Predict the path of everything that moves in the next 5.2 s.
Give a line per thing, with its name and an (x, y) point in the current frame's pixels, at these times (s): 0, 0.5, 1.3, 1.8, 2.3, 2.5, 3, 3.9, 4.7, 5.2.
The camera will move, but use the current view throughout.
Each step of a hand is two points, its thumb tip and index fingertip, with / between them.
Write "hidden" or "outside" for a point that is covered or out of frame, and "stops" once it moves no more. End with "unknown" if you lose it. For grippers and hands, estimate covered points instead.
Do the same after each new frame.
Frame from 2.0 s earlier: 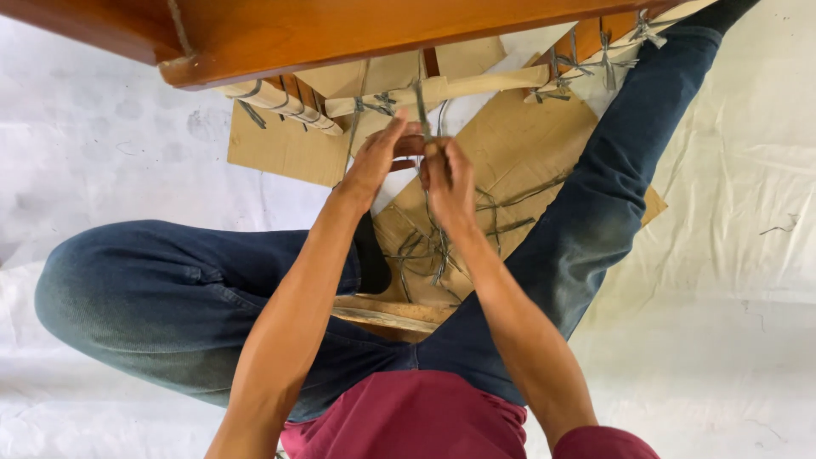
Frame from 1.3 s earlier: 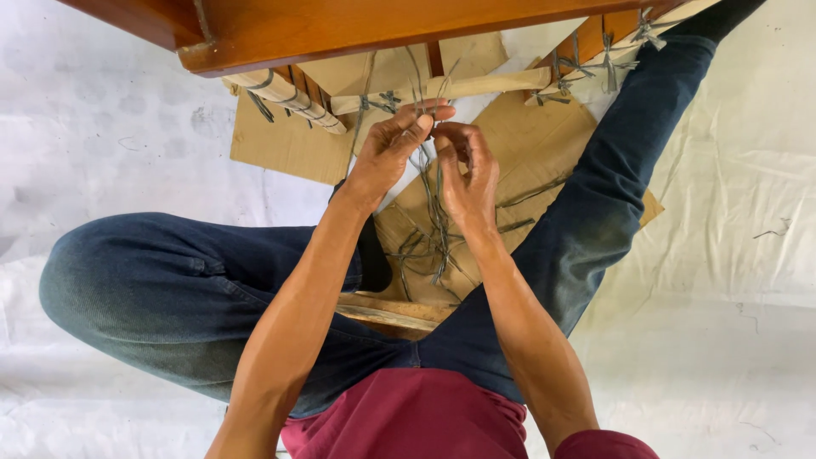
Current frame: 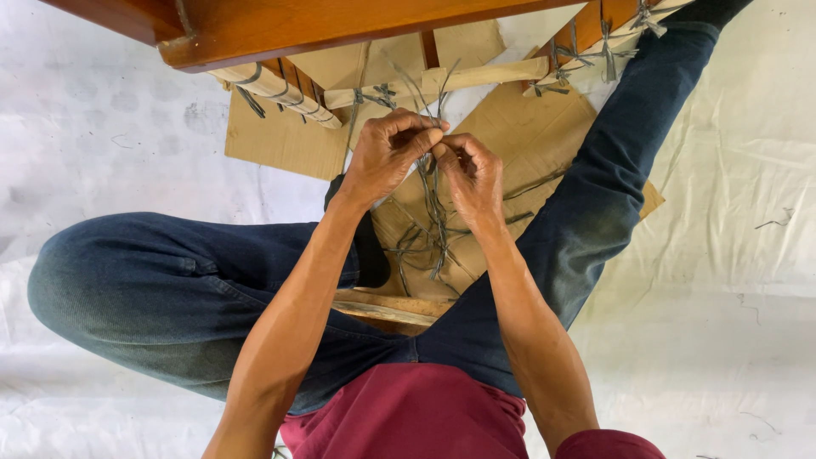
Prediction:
bundle of grey plastic twine: (433, 138) (430, 139) (427, 139) (423, 139) (410, 147) (348, 175) outside hidden hidden hidden
grey plastic twine strand: hidden hidden hidden (435, 129) hidden hidden hidden (311, 11) (413, 174) (435, 163)
left hand: (437, 136)/(438, 133) (431, 128)/(441, 126) (421, 120)/(433, 114) (409, 113)/(417, 110) (440, 193)/(441, 141) (385, 219)/(396, 212) outside/(2, 201) (162, 44)/(158, 32) (271, 254)/(278, 226) (384, 227)/(388, 199)
right hand: (437, 148)/(436, 149) (447, 144)/(439, 144) (452, 148)/(436, 148) (440, 157)/(432, 153) (415, 152)/(414, 146) (357, 177)/(355, 181) (143, 181)/(146, 178) (278, 47)/(305, 60) (427, 198)/(424, 191) (429, 195)/(439, 193)

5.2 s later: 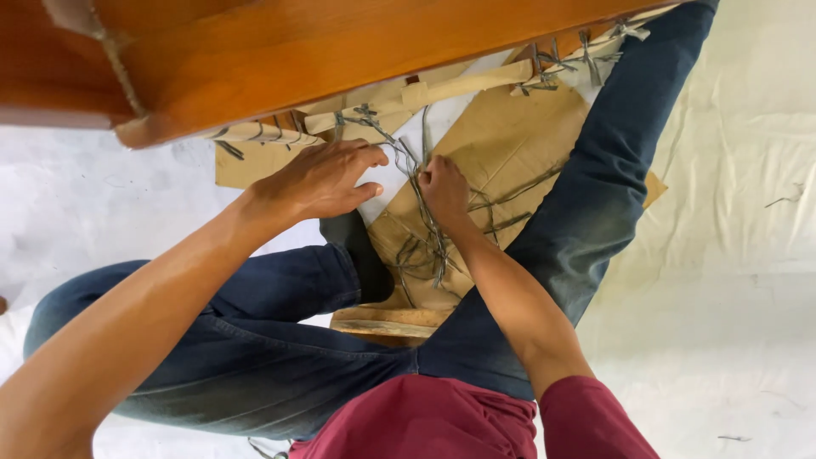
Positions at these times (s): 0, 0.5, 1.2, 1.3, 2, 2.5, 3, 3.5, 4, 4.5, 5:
grey plastic twine strand: (426, 140) (436, 130) (417, 123) (418, 124) (402, 133) (408, 132) (406, 130) (404, 123) (406, 128) stops
left hand: (377, 189)/(380, 165) (379, 142)/(382, 124) (407, 88)/(409, 79) (406, 88)/(406, 78) (400, 122)/(395, 118) (407, 119)/(397, 120) (405, 116)/(403, 114) (400, 112)/(392, 110) (409, 130)/(404, 120) (399, 124)/(397, 115) (393, 123)/(392, 113)
right hand: (422, 171)/(432, 169) (440, 138)/(436, 137) (421, 123)/(414, 127) (423, 128)/(412, 131) (415, 168)/(405, 169) (419, 168)/(408, 168) (415, 167)/(407, 170) (415, 149)/(409, 155) (410, 81)/(405, 66) (430, 156)/(424, 149) (403, 142)/(403, 134)

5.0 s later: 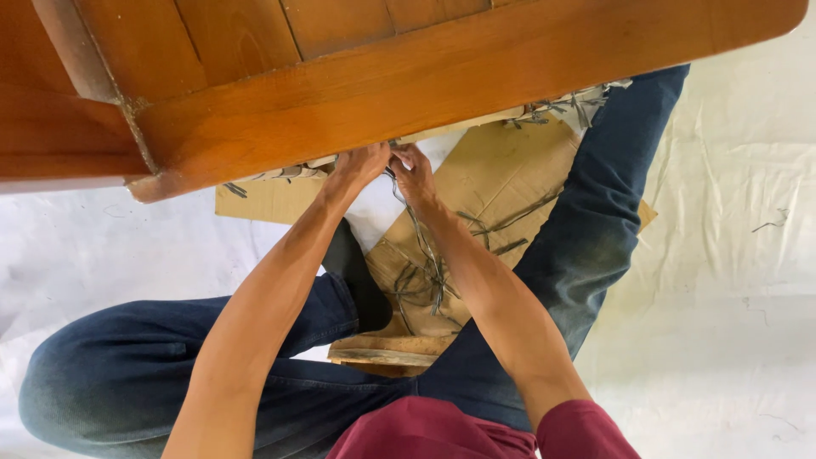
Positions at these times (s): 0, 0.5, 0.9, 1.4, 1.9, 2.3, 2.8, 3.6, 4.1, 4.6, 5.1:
grey plastic twine strand: (393, 148) (394, 145) (391, 142) (389, 146) (387, 147) (382, 156) (384, 157) (392, 172) (392, 179) (384, 149) (380, 150)
left hand: (380, 139)/(379, 129) (383, 134)/(385, 125) (375, 119)/(376, 113) (372, 108)/(369, 97) (384, 137)/(372, 141) (388, 162)/(385, 167) (388, 165)/(385, 170) (394, 184)/(394, 188) (396, 202)/(396, 207) (365, 138)/(354, 134) (377, 137)/(383, 134)
right hand: (391, 158)/(391, 150) (394, 152)/(390, 153) (395, 164)/(386, 168) (397, 171)/(389, 176) (401, 175)/(392, 177) (395, 183)/(389, 185) (397, 162)/(381, 150) (407, 132)/(396, 111) (396, 142)/(390, 132) (379, 123)/(382, 139) (387, 130)/(386, 133)

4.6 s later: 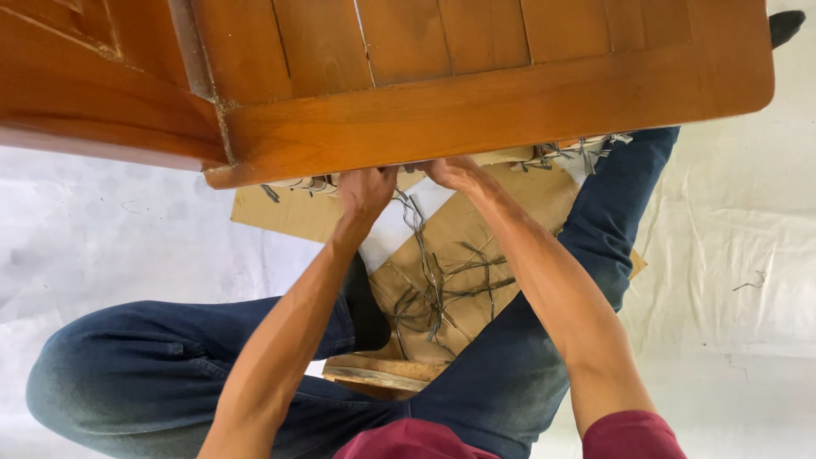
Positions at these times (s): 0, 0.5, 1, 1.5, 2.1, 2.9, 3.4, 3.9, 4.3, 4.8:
left hand: (392, 156)/(382, 151) (405, 157)/(411, 155) (402, 156)/(395, 153) (403, 161)/(399, 155) (415, 158)/(413, 142) (409, 171)/(407, 158) (398, 185)/(399, 187) (404, 169)/(392, 158) (407, 171)/(403, 163) (409, 165)/(417, 154)
right hand: (408, 143)/(409, 158) (414, 151)/(412, 153) (410, 148)/(407, 150) (415, 149)/(413, 142) (419, 163)/(416, 146) (434, 151)/(429, 134) (441, 151)/(449, 142) (413, 184)/(412, 180) (420, 184)/(417, 178) (417, 184)/(417, 176)

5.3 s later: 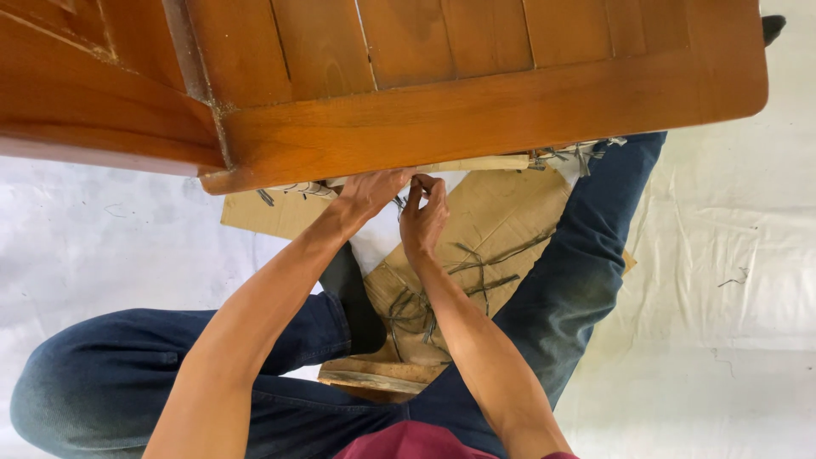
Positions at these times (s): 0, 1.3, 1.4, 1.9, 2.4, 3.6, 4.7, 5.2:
grey plastic twine strand: (418, 185) (406, 174) (405, 173) hidden hidden hidden hidden hidden
left hand: (400, 170)/(409, 160) (405, 162)/(398, 153) (412, 165)/(406, 152) (399, 175)/(399, 171) (402, 152)/(394, 144) (388, 159)/(386, 151) (408, 156)/(401, 133) (399, 154)/(394, 131)
right hand: (415, 182)/(417, 182) (420, 163)/(420, 150) (420, 163)/(417, 151) (427, 154)/(421, 139) (420, 134)/(415, 138) (410, 144)/(412, 123) (408, 159)/(412, 146) (428, 165)/(420, 152)

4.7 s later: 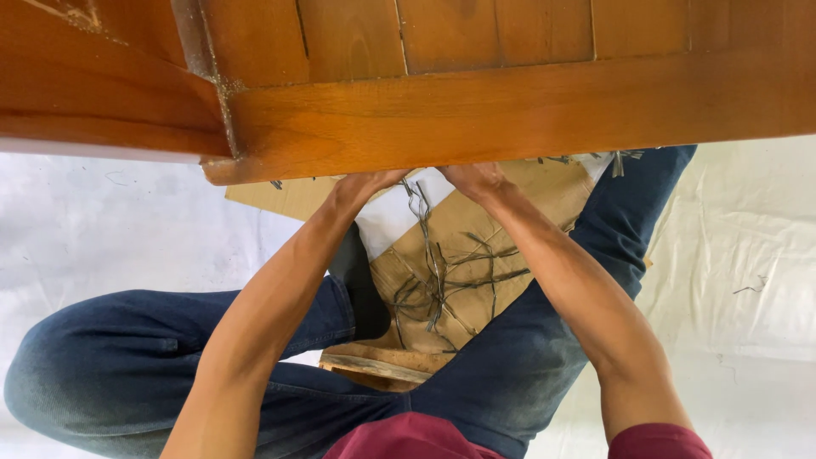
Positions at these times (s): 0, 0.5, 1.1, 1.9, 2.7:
left hand: (424, 146)/(417, 121) (414, 143)/(410, 119) (421, 135)/(423, 116) (380, 197)/(381, 191) (410, 269)/(406, 254)
right hand: (424, 150)/(429, 136) (443, 156)/(437, 142) (442, 168)/(441, 154) (422, 250)/(439, 242) (443, 240)/(438, 246)

